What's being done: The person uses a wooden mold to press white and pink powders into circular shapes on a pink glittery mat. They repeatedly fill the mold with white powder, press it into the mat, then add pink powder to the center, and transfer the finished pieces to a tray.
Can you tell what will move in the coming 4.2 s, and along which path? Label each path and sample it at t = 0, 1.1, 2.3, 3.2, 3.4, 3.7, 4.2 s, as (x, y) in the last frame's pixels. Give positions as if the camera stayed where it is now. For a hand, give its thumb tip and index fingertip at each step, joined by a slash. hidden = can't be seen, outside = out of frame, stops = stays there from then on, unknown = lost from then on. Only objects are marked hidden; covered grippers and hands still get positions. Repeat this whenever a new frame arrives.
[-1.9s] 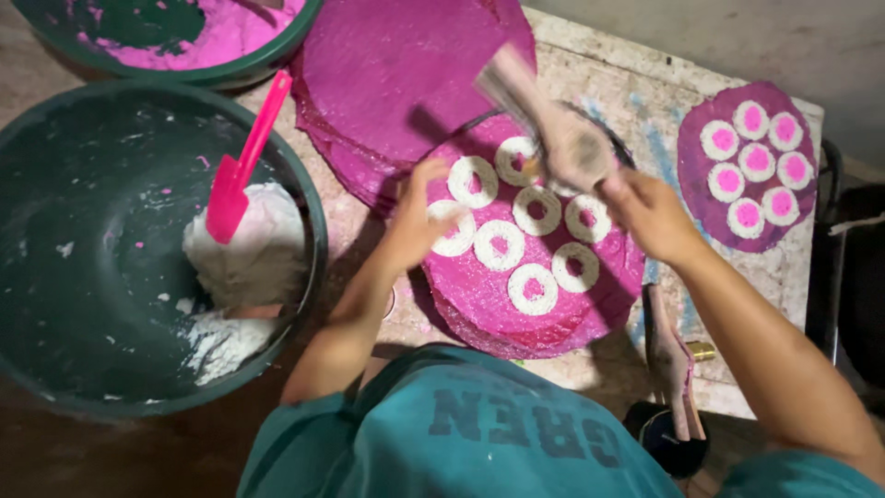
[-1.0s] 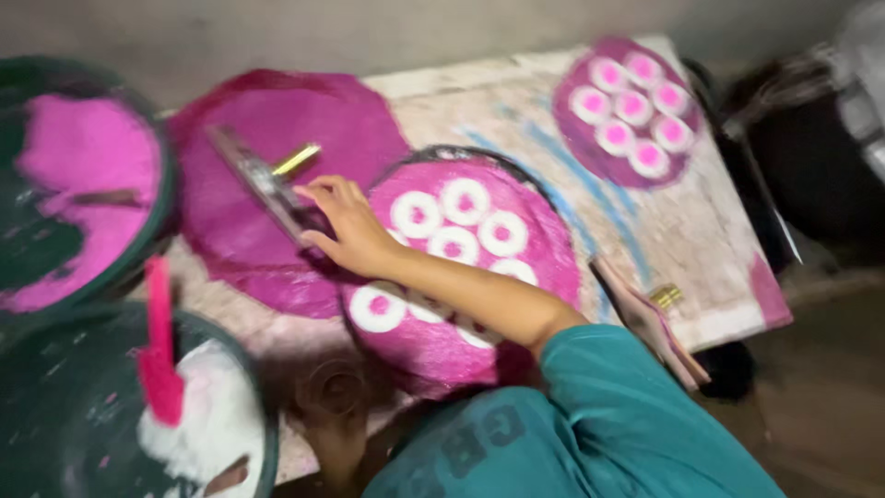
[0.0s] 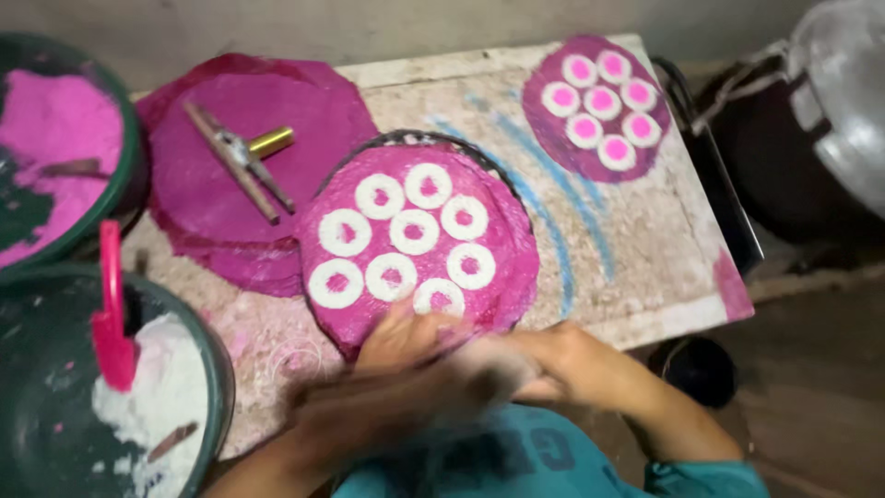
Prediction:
pink-stained wooden press with brass nozzle: (463, 380) outside outside outside outside outside outside
wooden stick for pink dough: (72, 169) (12, 186) (152, 199) (138, 177) (191, 218) (184, 176) (237, 182)
left hand: (442, 370)/(437, 343) outside outside outside outside outside outside
right hand: (525, 396)/(514, 359) outside (18, 192)/(1, 204) outside outside outside outside

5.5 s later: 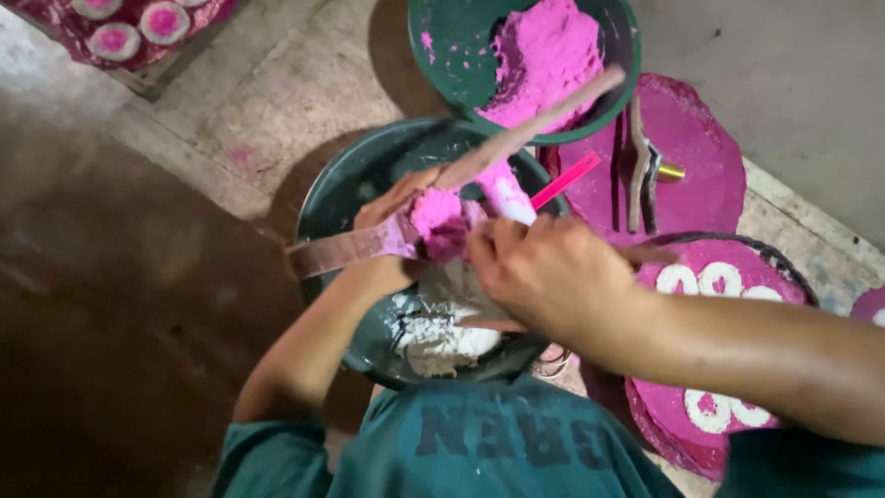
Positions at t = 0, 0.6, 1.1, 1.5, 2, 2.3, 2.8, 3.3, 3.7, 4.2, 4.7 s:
pink-stained wooden press with brass nozzle: (436, 219) (434, 224) (400, 186) (395, 172) (379, 137) (289, 152) (588, 336) (659, 474) outside outside (771, 420)
wooden stick for pink dough: (567, 249) (583, 246) (437, 177) (478, 191) (468, 205) (591, 87) (618, 142) (618, 142) hidden hidden hidden
left hand: (441, 242)/(439, 183) (444, 246)/(437, 184) (403, 177)/(382, 148) (410, 170)/(393, 129) (397, 174)/(398, 166) (333, 188)/(330, 179) (552, 376)/(569, 340) (639, 469)/(662, 445) outside (804, 428)/(839, 433) (718, 307)/(739, 318)
right hand: (495, 293)/(520, 239) (532, 266)/(513, 237) (490, 233)/(462, 183) (516, 234)/(505, 197) (504, 238)/(494, 203) (596, 114)/(587, 79) (725, 318)/(752, 225) outside outside outside (803, 473)/(753, 487)

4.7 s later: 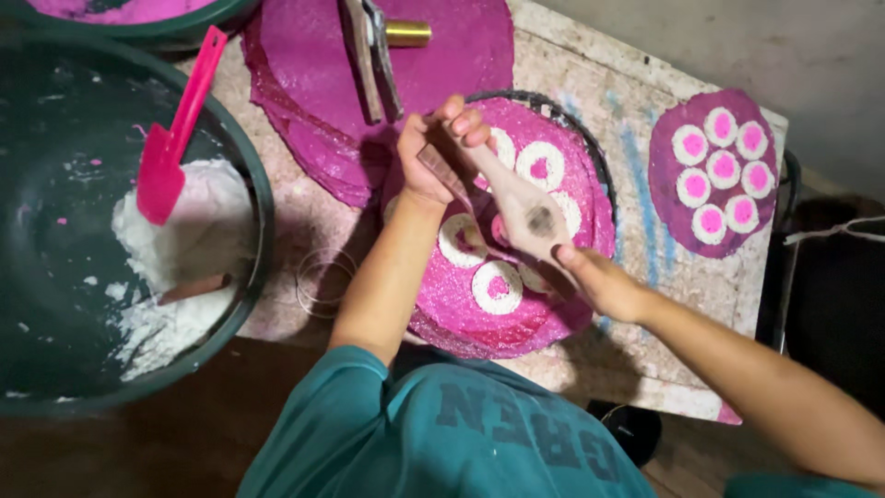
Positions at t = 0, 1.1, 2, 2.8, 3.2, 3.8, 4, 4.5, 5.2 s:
pink-stained wooden press with brass nozzle: (519, 214) (465, 200) (494, 158) (647, 219) (588, 198) (481, 207) (484, 212) (522, 248) (529, 247)
left hand: (423, 113)/(445, 117) (341, 98)/(371, 100) (392, 48)/(419, 57) (417, 297)/(379, 249) (407, 149)/(400, 100) (364, 118)/(408, 140) (365, 123)/(405, 145) (422, 150)/(457, 169) (454, 143)/(484, 167)
right hand: (560, 251)/(541, 281) (516, 223)/(500, 261) (543, 186)/(529, 216) (671, 315)/(574, 240) (646, 266)/(565, 239) (519, 238)/(517, 254) (519, 239)/(519, 270) (573, 271)/(559, 315) (566, 276)/(546, 281)

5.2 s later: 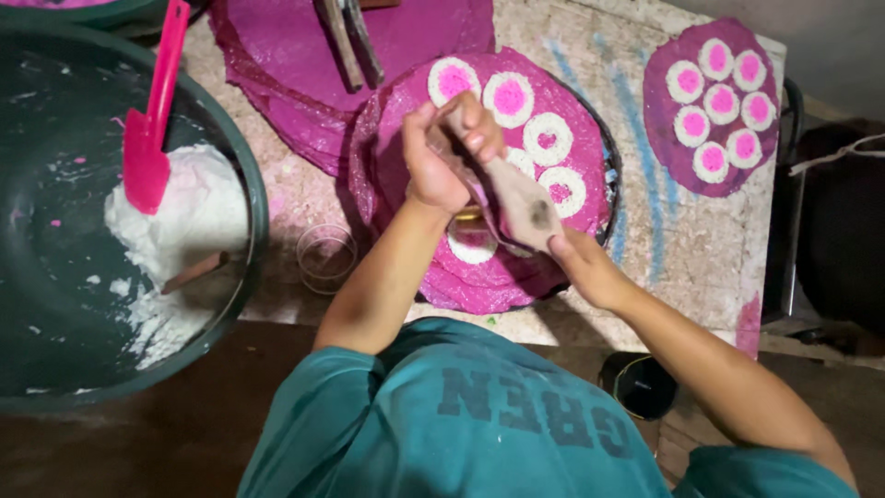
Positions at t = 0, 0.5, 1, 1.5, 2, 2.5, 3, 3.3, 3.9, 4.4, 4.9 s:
pink-stained wooden press with brass nozzle: (517, 208) (559, 203) (572, 171) (556, 153) (603, 170) (599, 170) (587, 123) (595, 125) (619, 81) (585, 93) (583, 99)
round pink sheet with nine dough rings: (491, 169) (491, 169) (491, 169) (491, 169) (491, 169) (491, 169) (491, 169) (491, 169) (491, 169) (506, 204) (488, 195)
left hand: (427, 104)/(461, 127) (495, 109)/(515, 130) (509, 55)/(529, 79) (482, 46)/(502, 70) (548, 64)/(565, 83) (547, 71)/(560, 92) (537, 7)/(552, 31) (539, 18)/(554, 42) (542, 92)/(533, 87) (387, 223)/(381, 202) (394, 214)/(381, 203)
right hand: (558, 233)/(539, 242) (601, 230)/(592, 253) (615, 196)/(597, 233) (589, 173)/(583, 199) (655, 192)/(642, 228) (639, 192)/(638, 207) (631, 143)/(635, 156) (635, 145)/(639, 166) (654, 131)/(649, 156) (606, 132)/(632, 124) (596, 191)/(605, 193)

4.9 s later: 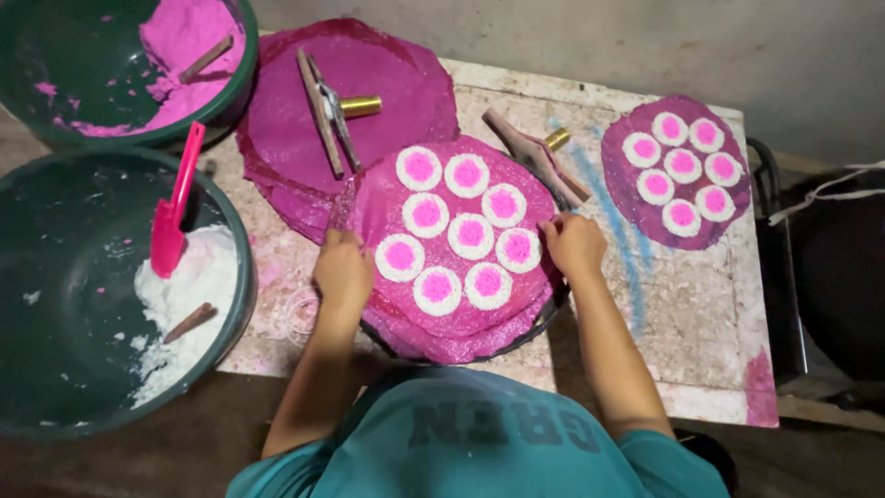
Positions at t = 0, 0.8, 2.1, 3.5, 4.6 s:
pink-stained wooden press with brass nozzle: (536, 156) (536, 156) (536, 156) (644, 249) (369, 467)
thin ring mold: hidden hidden hidden (304, 319) (402, 233)
round pink sheet with nine dough rings: (456, 238) (468, 247) (671, 270) stops
left hand: (369, 251)/(359, 242) (393, 255)/(393, 210) (414, 237)/(417, 216) (280, 321)/(272, 331) (320, 492)/(347, 466)
right hand: (545, 225)/(555, 227) (558, 218)/(560, 216) (625, 230)/(634, 215) (612, 304)/(633, 291) outside/(371, 456)

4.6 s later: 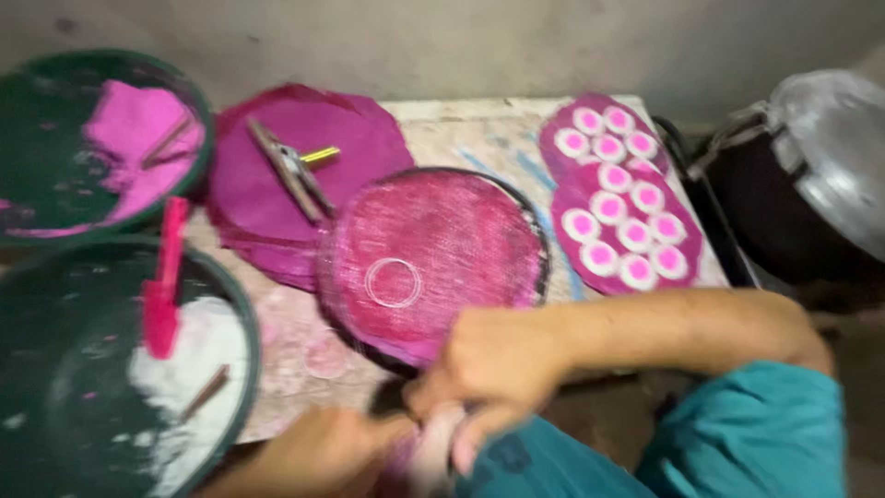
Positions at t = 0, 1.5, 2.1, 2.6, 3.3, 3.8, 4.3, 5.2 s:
pink-stained wooden press with brass nozzle: (431, 450) outside outside outside (61, 339) (10, 363) (43, 362) (64, 354)
wooden stick for pink dough: (167, 141) (177, 150) (134, 196) (98, 150) (164, 213) (149, 196) (157, 215) (145, 270)
left hand: (399, 465)/(416, 439) (9, 195)/(11, 191) (13, 199)/(18, 199) outside (50, 334)/(22, 303) (27, 360)/(0, 337) (55, 360)/(39, 337) (44, 348)/outside
right hand: (469, 461)/(442, 400) (168, 144)/(163, 142) (113, 203)/(86, 200) (66, 139)/(44, 149) (91, 263)/(53, 261) (88, 243)/(49, 244) (64, 277)/(23, 269) (55, 327)/(15, 322)

